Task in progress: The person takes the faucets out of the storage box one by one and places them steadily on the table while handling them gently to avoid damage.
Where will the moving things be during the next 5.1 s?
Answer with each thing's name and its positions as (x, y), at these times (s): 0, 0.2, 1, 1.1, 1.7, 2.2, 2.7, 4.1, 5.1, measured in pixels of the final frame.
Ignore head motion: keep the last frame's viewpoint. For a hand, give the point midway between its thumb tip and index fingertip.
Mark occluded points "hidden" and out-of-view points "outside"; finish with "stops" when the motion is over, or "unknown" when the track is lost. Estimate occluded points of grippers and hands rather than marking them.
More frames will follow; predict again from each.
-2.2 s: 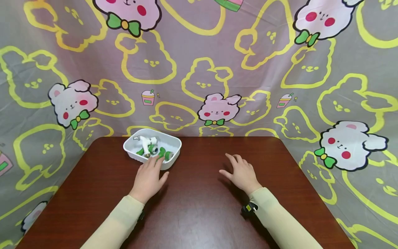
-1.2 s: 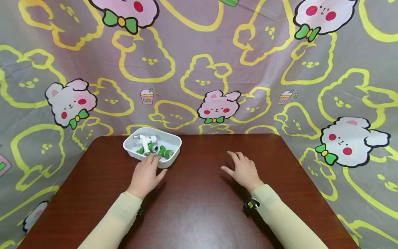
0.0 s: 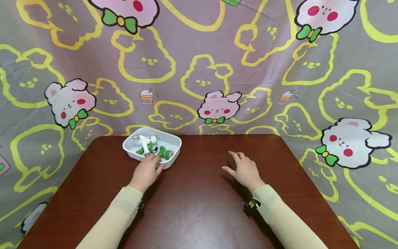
white plastic storage box: (152, 147) (152, 147) (152, 148) (153, 148) (155, 149) (157, 150) (160, 152) (166, 153) (174, 155)
white faucet: (145, 142) (145, 142) (145, 142) (145, 142) (147, 144) (150, 144) (153, 145) (158, 146) (166, 147)
left hand: (162, 164) (162, 165) (163, 164) (163, 164) (165, 167) (168, 169) (171, 170) (177, 172) (185, 177)
right hand: (226, 160) (226, 160) (225, 160) (225, 160) (224, 158) (222, 158) (220, 157) (215, 156) (212, 154)

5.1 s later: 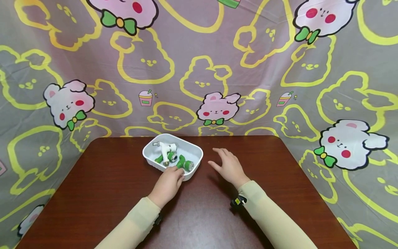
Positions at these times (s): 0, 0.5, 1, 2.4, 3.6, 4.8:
white plastic storage box: (173, 156) (176, 157) (179, 158) (182, 160) stops
white faucet: (165, 149) (168, 150) (171, 151) (174, 151) stops
left hand: (183, 178) (187, 179) (191, 180) (184, 171) (153, 154) (153, 153)

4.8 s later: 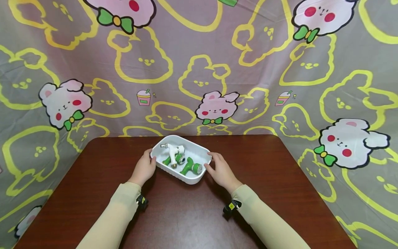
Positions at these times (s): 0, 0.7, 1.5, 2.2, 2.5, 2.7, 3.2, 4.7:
white plastic storage box: (181, 159) (183, 160) (187, 160) (190, 161) (192, 161) (193, 161) stops
white faucet: (173, 151) (175, 152) (177, 154) (180, 156) (181, 157) stops
left hand: (151, 153) (154, 156) (159, 161) (164, 166) (166, 168) (167, 169) (169, 171) (164, 158)
right hand: (206, 159) (209, 158) (214, 156) (218, 154) (219, 153) (219, 152) (221, 151) (223, 150)

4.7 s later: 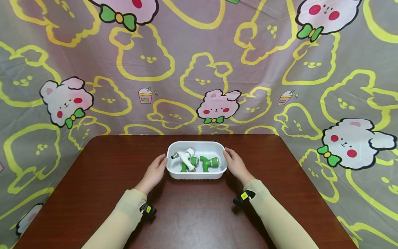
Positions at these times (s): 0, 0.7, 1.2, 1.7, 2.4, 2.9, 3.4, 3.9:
white plastic storage box: (197, 160) (196, 160) (197, 162) (197, 164) (197, 166) (196, 168) (196, 170) (196, 171)
white faucet: (185, 157) (184, 157) (185, 159) (185, 161) (185, 164) (184, 165) stops
left hand: (165, 156) (166, 158) (167, 161) (167, 162) (167, 165) (167, 167) (165, 170) (165, 172)
right hand: (225, 150) (223, 150) (224, 152) (224, 154) (224, 157) (224, 159) (224, 161) unknown

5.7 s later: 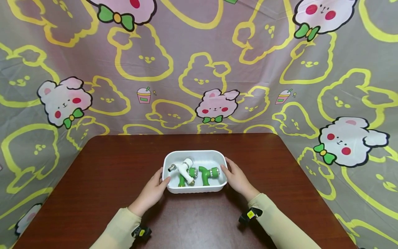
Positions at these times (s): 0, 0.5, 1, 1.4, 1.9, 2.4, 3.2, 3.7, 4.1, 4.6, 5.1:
right hand: (223, 162) (226, 159) (229, 155) (226, 153) (222, 150) (214, 143) (194, 150) (188, 158) (187, 164) stops

